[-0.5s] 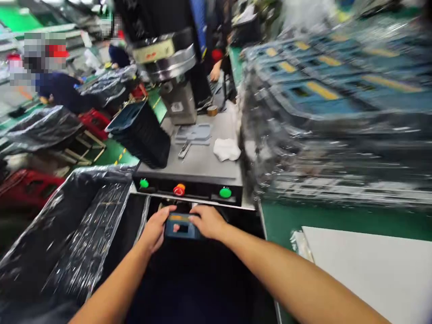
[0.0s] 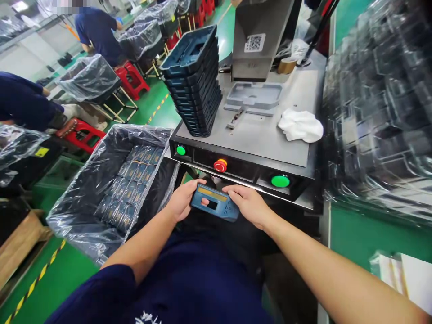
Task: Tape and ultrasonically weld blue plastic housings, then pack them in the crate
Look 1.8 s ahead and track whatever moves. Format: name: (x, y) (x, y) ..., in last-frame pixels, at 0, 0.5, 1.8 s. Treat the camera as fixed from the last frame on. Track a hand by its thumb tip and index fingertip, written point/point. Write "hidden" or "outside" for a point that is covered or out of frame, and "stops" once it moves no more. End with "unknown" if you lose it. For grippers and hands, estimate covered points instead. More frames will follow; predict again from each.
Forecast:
left hand: (200, 181)/(205, 182) (204, 187)/(209, 187) (211, 201)/(208, 187)

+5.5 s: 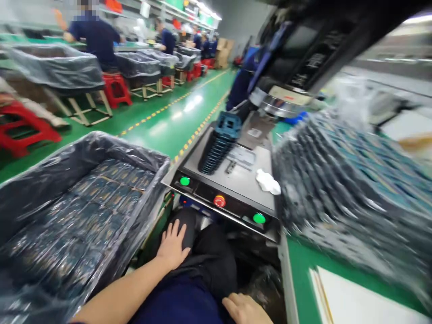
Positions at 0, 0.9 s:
right hand: outside/(227, 313) outside

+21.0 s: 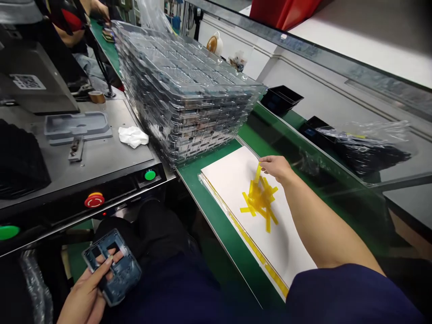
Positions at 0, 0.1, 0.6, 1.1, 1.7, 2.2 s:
blue plastic housing shell: (113, 265) (114, 266) (121, 254) (125, 247) (114, 246) (102, 193)
yellow tape strip: (259, 173) (249, 168) (145, 204) (105, 255) (108, 254) (96, 200)
left hand: (115, 259)/(114, 247) (115, 259)/(115, 247) (92, 249)/(117, 239) (100, 244)/(122, 234) (93, 245)/(111, 237) (62, 250)/(54, 242)
right hand: (260, 166)/(258, 162) (252, 160)/(252, 157) (157, 199)/(155, 193) (128, 269)/(110, 277) (125, 267)/(113, 240) (122, 203)/(107, 176)

